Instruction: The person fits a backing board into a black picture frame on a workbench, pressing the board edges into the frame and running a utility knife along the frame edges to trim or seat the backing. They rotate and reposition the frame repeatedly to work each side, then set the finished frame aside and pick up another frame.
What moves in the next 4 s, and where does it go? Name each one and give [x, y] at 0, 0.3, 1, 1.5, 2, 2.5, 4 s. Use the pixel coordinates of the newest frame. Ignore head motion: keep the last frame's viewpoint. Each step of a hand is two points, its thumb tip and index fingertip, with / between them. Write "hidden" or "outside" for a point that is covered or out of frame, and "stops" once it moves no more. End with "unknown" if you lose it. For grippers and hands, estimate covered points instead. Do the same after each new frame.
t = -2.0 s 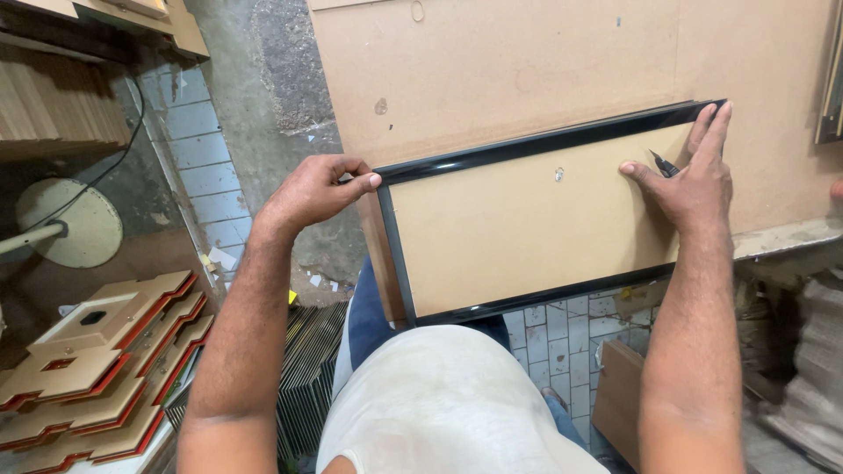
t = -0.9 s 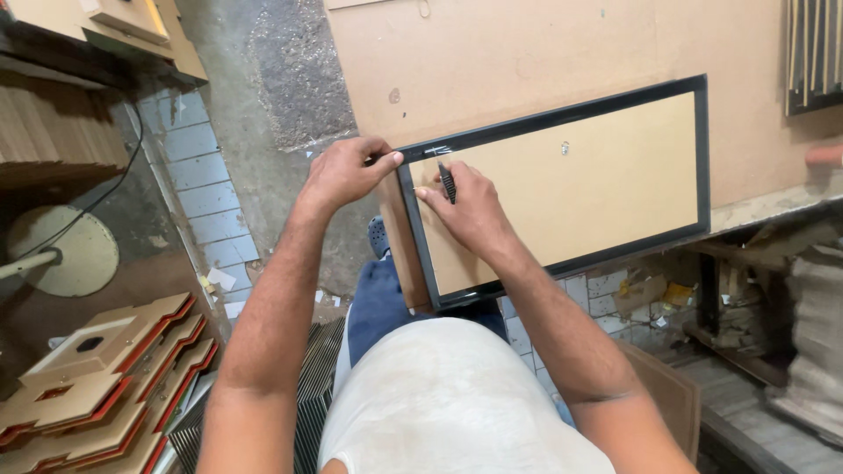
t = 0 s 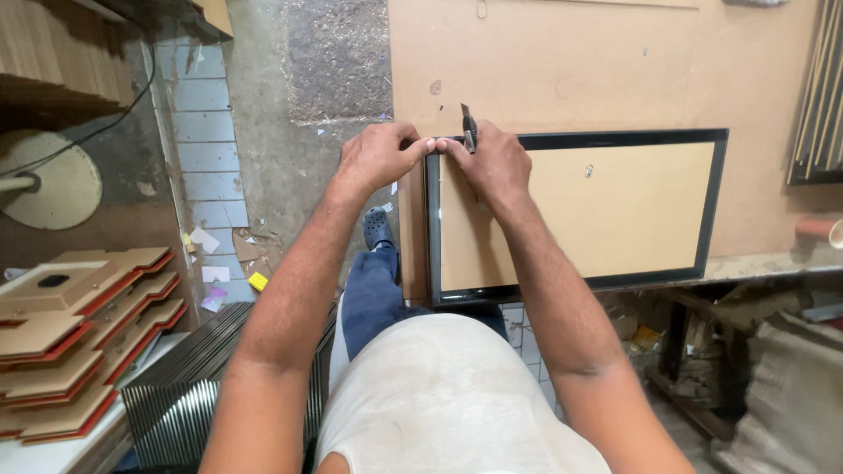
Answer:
black utility knife: [469, 130] [468, 132] [487, 223] [448, 130] [448, 124] [451, 295] [548, 290]
roll of black tape: [403, 145] [409, 190] [456, 311] [439, 323] [434, 323] [431, 316] [400, 328]
left hand: [434, 143]/[418, 144] [425, 183]/[418, 175] [464, 294]/[449, 278] [444, 304]/[439, 305] [439, 302]/[435, 302] [440, 298]/[434, 299] [421, 322]/[400, 309]
right hand: [434, 141]/[471, 147] [438, 142]/[471, 150] [463, 239]/[472, 227] [428, 148]/[438, 133] [424, 146]/[445, 119] [443, 289]/[447, 278] [532, 291]/[540, 281]

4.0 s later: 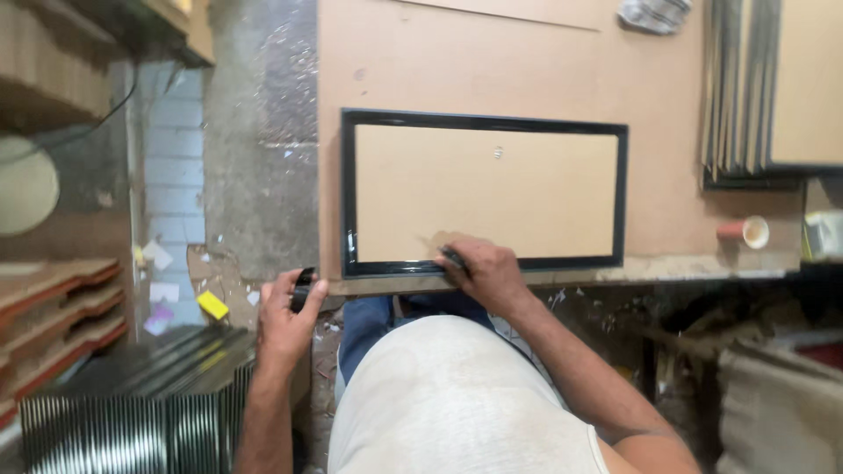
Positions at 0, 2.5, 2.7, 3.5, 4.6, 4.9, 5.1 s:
black utility knife: [454, 258] outside outside [760, 124] [625, 265] [669, 244] [717, 227]
roll of black tape: [302, 290] hidden hidden [340, 247] [336, 259] [388, 269] [552, 266]
black picture frame with backing board: [809, 79] outside outside [552, 176] [488, 196] [511, 189] [541, 198]
right hand: [438, 257]/[449, 250] outside outside [726, 105]/[734, 108] [619, 270]/[633, 256] [646, 253]/[658, 234] [690, 236]/[682, 217]

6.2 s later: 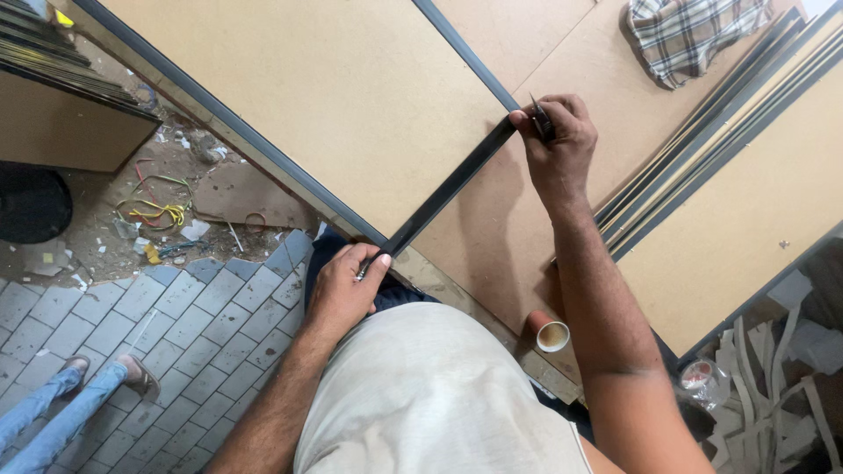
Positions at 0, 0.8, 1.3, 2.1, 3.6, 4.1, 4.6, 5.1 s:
black utility knife: [543, 124] [464, 204] [401, 260] [410, 244] [380, 280] [373, 287] [186, 166] [189, 153]
roll of black tape: [365, 267] [362, 263] [360, 261] [356, 268] outside outside outside outside
left hand: [385, 260]/[380, 259] [385, 252]/[381, 259] [380, 250]/[375, 255] [365, 273]/[359, 262] [84, 21]/[71, 11] [92, 21]/[72, 6] outside outside
right hand: [503, 109]/[520, 111] [431, 195]/[440, 208] [394, 268]/[412, 266] [383, 250]/[412, 250] [380, 247]/[386, 259] [385, 267]/[419, 271] [218, 160]/[269, 161] [194, 153]/[260, 140]

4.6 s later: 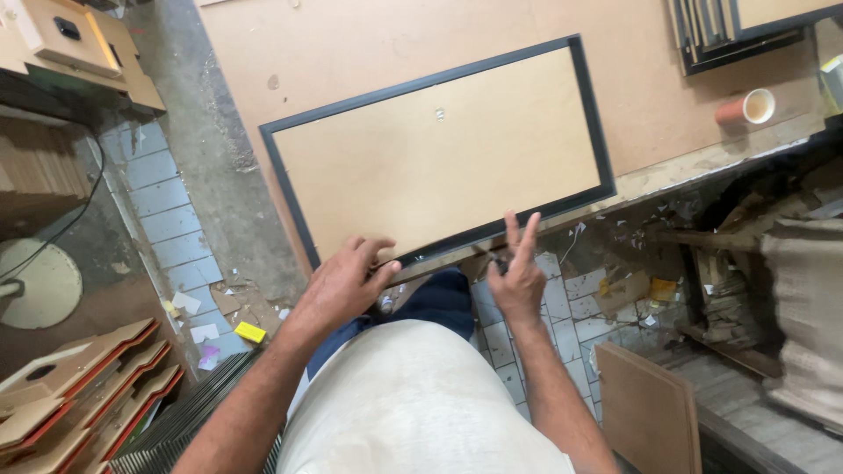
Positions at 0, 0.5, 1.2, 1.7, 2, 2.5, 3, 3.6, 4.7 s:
black utility knife: [501, 266] [498, 257] [353, 327] [341, 302] [328, 301] [348, 272] [414, 234] [617, 71] [558, 71]
roll of black tape: [375, 273] [289, 295] [293, 289] [293, 290] [293, 290] [287, 294] [334, 252] [278, 137] [296, 108]
left hand: [389, 265]/[384, 250] [310, 292]/[304, 294] [313, 290]/[310, 285] [313, 287]/[308, 286] [313, 286]/[308, 286] [310, 290]/[304, 289] [358, 247]/[356, 239] [314, 138]/[302, 138] [317, 106]/[305, 111]
right hand: [499, 250]/[536, 210] [495, 257]/[524, 206] [347, 302]/[362, 263] [331, 308]/[343, 311] [321, 312]/[344, 319] [316, 286]/[355, 280] [388, 241]/[389, 234] [591, 59]/[600, 61] [528, 61]/[581, 17]

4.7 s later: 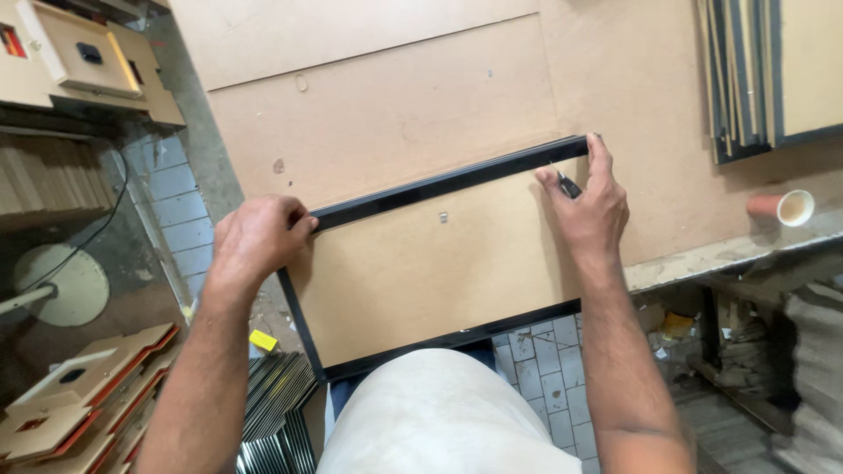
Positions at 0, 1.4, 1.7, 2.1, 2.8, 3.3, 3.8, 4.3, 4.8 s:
black utility knife: [568, 186] [440, 228] [309, 307] [288, 264] [282, 252] [273, 228] [301, 317] [259, 213] [251, 207]
roll of black tape: [292, 221] [232, 238] [228, 236] [230, 239] [228, 240] [204, 316] [286, 382] [323, 397] [318, 398]
left hand: [314, 221]/[303, 220] [257, 238]/[261, 240] [254, 238]/[261, 235] [249, 238]/[254, 234] [247, 235]/[251, 234] [211, 308]/[212, 297] [285, 374]/[284, 359] [321, 380]/[327, 377] [314, 379]/[323, 374]
right hand: [537, 172]/[597, 132] [397, 228]/[493, 160] [216, 351]/[249, 237] [268, 269]/[292, 265] [264, 255]/[296, 265] [243, 257]/[286, 243] [287, 335]/[294, 326] [248, 232]/[251, 216] [235, 237]/[243, 202]

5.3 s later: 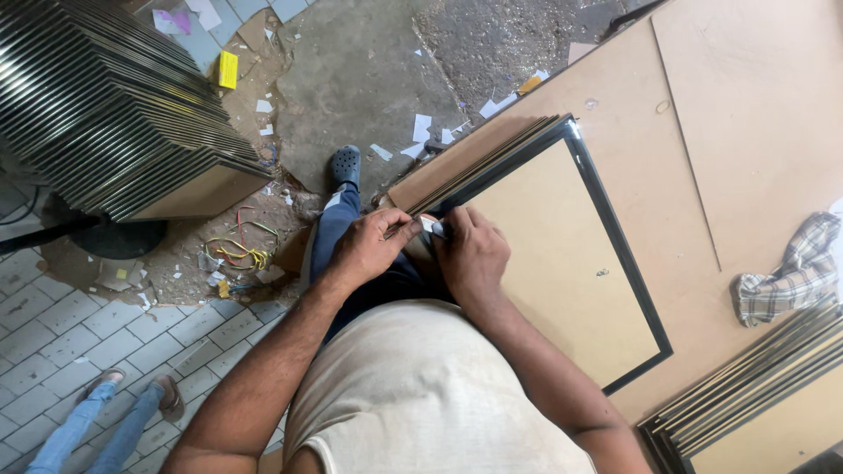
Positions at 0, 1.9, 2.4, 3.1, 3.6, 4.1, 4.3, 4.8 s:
black utility knife: [439, 229] outside outside outside outside [578, 449] [555, 432] [564, 435]
roll of black tape: [394, 230] hidden hidden [428, 231] [474, 210] [426, 204] [428, 212] [440, 220]
black picture frame with backing board: [784, 454] [784, 454] outside outside [618, 350] [559, 299] [570, 309] [578, 313]
right hand: [436, 223]/[456, 218] outside outside outside outside/[628, 447] [555, 430]/[588, 430] [549, 430]/[566, 433] [555, 432]/[565, 439]

